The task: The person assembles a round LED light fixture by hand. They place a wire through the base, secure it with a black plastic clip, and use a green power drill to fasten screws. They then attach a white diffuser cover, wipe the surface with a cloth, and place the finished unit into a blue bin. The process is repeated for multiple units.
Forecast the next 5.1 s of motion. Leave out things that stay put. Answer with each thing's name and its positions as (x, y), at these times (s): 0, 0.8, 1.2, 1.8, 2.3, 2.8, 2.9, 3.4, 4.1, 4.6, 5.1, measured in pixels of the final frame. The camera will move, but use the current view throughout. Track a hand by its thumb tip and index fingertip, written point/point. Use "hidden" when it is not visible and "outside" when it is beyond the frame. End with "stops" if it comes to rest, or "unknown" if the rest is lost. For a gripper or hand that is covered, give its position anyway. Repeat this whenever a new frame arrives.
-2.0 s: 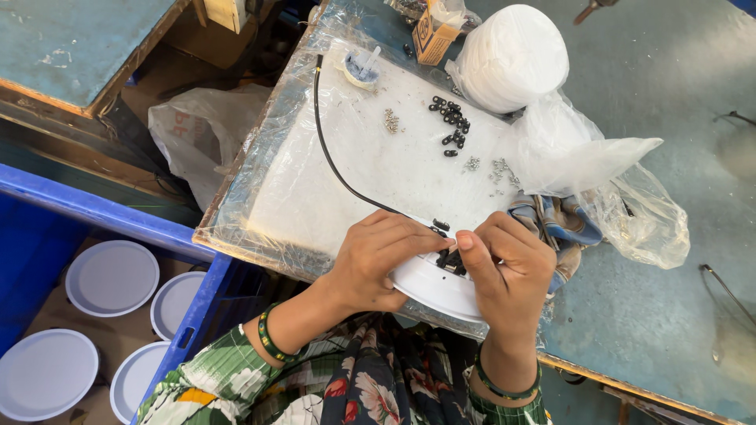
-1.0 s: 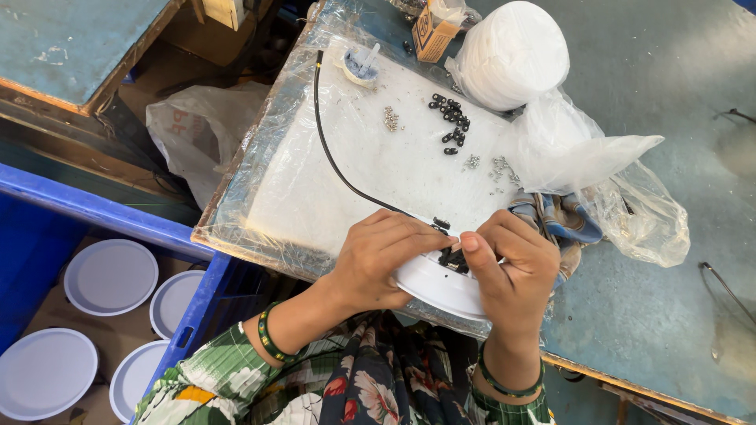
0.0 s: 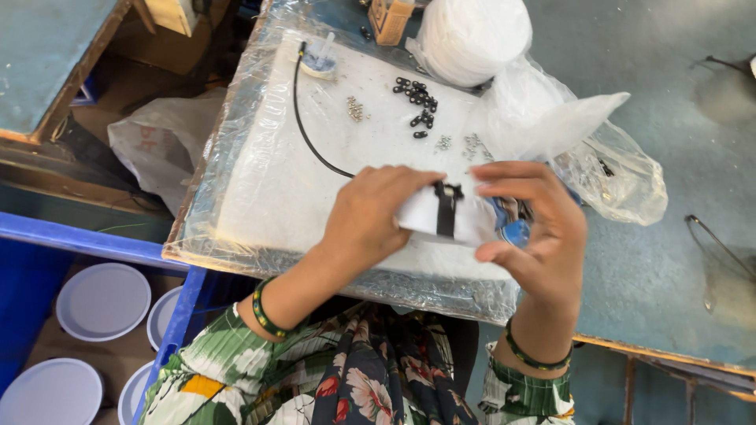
round white LED light fixture with black cable: (446, 215) (439, 183) (441, 184) (431, 185) (423, 183) (439, 176) (435, 177) (464, 206) (459, 271) (430, 282) (421, 273)
left hand: (416, 215)/(434, 176) (442, 166)/(430, 115) (449, 158)/(437, 116) (424, 146)/(420, 140) unknown
right hand: (472, 239)/(494, 197) (399, 212)/(482, 175) (405, 200)/(481, 161) (408, 213)/(458, 164) (410, 216)/(445, 165) (410, 212)/(445, 170) (413, 215)/(442, 171) (474, 218)/(509, 174) (480, 254)/(472, 239) (438, 270)/(443, 249) (431, 251)/(437, 236)

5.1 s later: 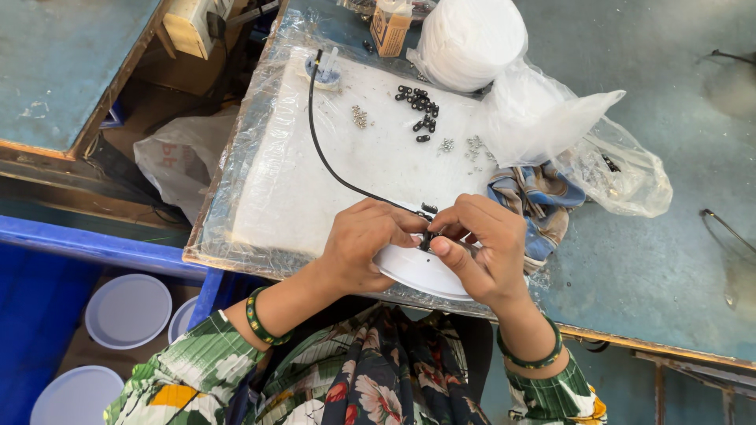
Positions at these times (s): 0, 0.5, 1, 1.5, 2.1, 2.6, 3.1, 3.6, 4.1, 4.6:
round white LED light fixture with black cable: (425, 264) (430, 260) (428, 262) (424, 265) (429, 262) (439, 255) (446, 258) (456, 274) (429, 250) (428, 225)
left hand: (418, 253)/(408, 241) (414, 252)/(405, 242) (406, 257)/(412, 238) (401, 260)/(399, 242) (407, 258)/(401, 245) (421, 253)/(420, 230) (423, 256)/(424, 239) (440, 275)/(445, 247) (380, 237)/(438, 195) (367, 222)/(431, 146)
right hand: (433, 240)/(440, 228) (438, 227)/(440, 223) (434, 235)/(439, 224) (429, 244)/(438, 228) (440, 238)/(443, 228) (445, 234)/(448, 219) (463, 242)/(457, 221) (479, 257)/(465, 239) (426, 218)/(440, 214) (433, 232)/(454, 194)

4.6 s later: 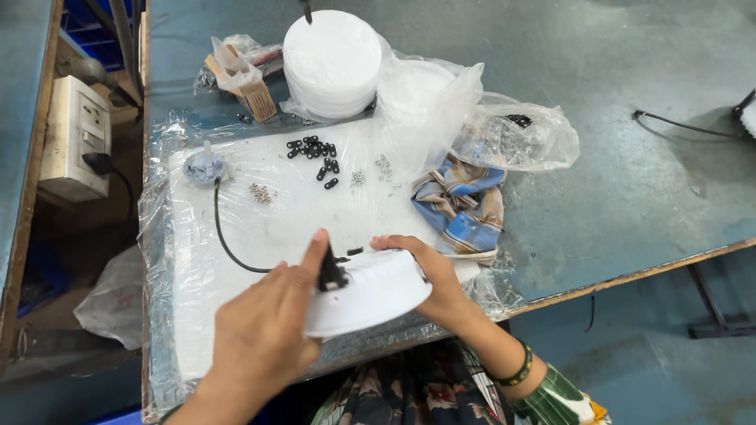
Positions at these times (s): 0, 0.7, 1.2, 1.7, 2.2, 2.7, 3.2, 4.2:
round white LED light fixture with black cable: (364, 292) (367, 292) (375, 296) (362, 290) (364, 300) (378, 292) (378, 287) (380, 277)
left hand: (302, 319)/(317, 229) (325, 290)/(338, 228) (344, 296)/(350, 238) (345, 284)/(338, 227) (349, 292)/(350, 234) (378, 290)/(368, 224) (377, 284)/(368, 218) (371, 281)/(357, 214)
right hand: (380, 286)/(381, 241) (386, 286)/(390, 247) (400, 190)/(394, 186) (424, 195)/(422, 187) (424, 270)/(419, 262) (413, 295)/(406, 283) (407, 291)/(399, 275) (388, 296)/(381, 276)

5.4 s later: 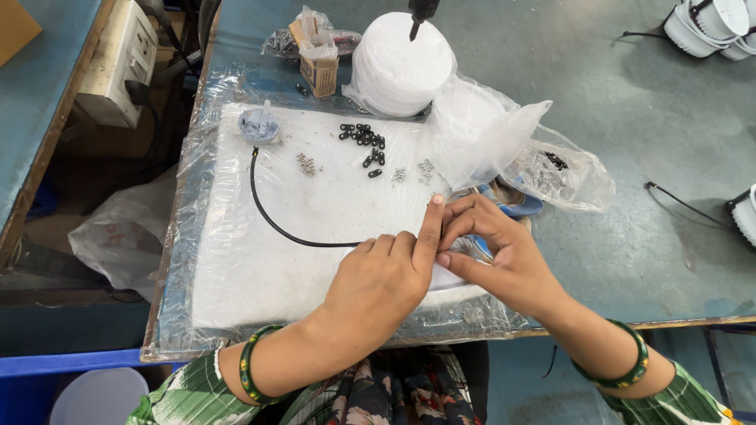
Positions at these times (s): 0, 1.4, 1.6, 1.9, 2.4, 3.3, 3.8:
round white LED light fixture with black cable: (432, 262) (434, 258) (435, 264) (441, 269) (446, 273) stops
green power drill: (423, 8) hidden hidden (695, 140) (687, 162) (679, 189) (678, 200)
left hand: (411, 264)/(431, 199) (396, 260)/(422, 195) (396, 263)/(421, 196) (402, 268)/(430, 203) (407, 272)/(440, 206) (413, 272)/(443, 203) (413, 267)/(443, 201)

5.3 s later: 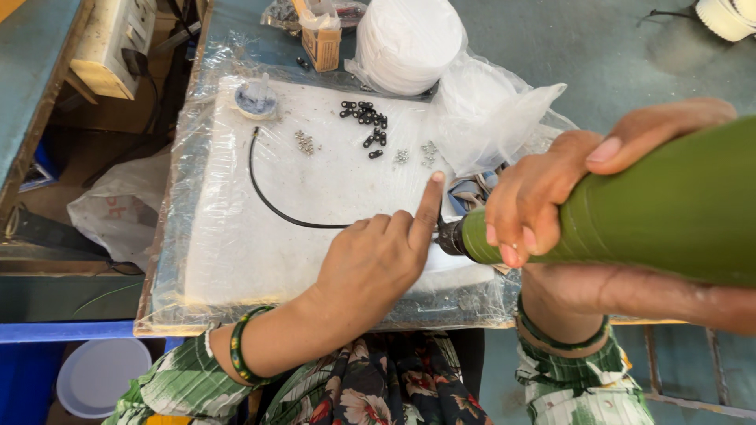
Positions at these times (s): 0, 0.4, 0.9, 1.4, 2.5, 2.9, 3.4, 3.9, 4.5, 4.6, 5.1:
round white LED light fixture with black cable: (430, 248) (430, 245) (350, 199) (394, 224) (388, 225) (391, 239) (386, 237) (386, 230) (384, 223) stops
green power drill: (638, 210) (666, 72) outside stops
left hand: (401, 244)/(430, 174) (387, 243)/(424, 177) (332, 202)/(298, 160) (334, 231)/(329, 191) (346, 223)/(337, 190) (353, 222)/(348, 189) (369, 205)/(364, 183) (360, 194)/(359, 172) (337, 220)/(334, 181) (339, 220)/(335, 181) (352, 225)/(329, 170)
right hand: (716, 245)/(562, 205) outside/(614, 61) (493, 199)/(462, 162) (438, 210)/(433, 192) (423, 233)/(435, 208) (433, 213)/(431, 193) (412, 208)/(416, 188) (416, 198)/(414, 183) (423, 224)/(427, 202) stops

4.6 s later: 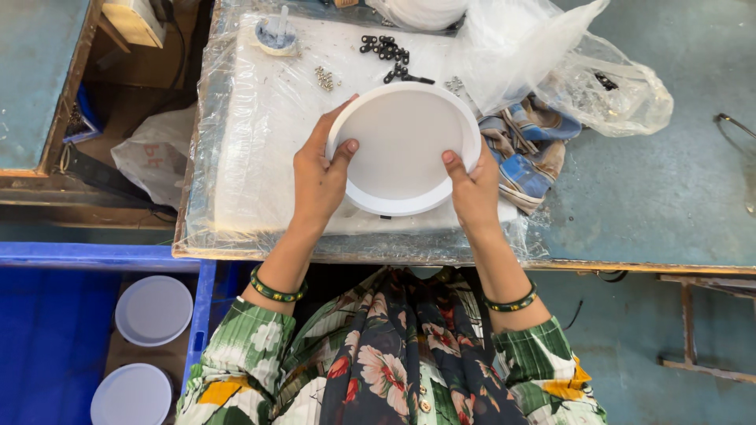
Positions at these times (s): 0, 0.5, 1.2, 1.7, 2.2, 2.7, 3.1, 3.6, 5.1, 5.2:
round white LED light fixture with black cable: (403, 149) (398, 150) (410, 137) (446, 146) (430, 195) (413, 209) (416, 206) (418, 184) (400, 166) (401, 168)
left hand: (358, 142)/(354, 101) (370, 142)/(348, 87) (409, 106)/(429, 69) (422, 162)/(442, 70) (388, 214)/(434, 138) (396, 214)/(440, 162) (392, 207)/(426, 149) (385, 195)/(418, 131) (387, 175)/(406, 115) (386, 177)/(407, 113)
right hand: (443, 149)/(449, 128) (440, 149)/(445, 129) (441, 141)/(454, 117) (431, 180)/(466, 120) (451, 155)/(456, 165) (443, 183)/(446, 188) (454, 177)/(463, 180) (414, 256)/(421, 255) (452, 127)/(456, 122) (452, 131)/(457, 125)

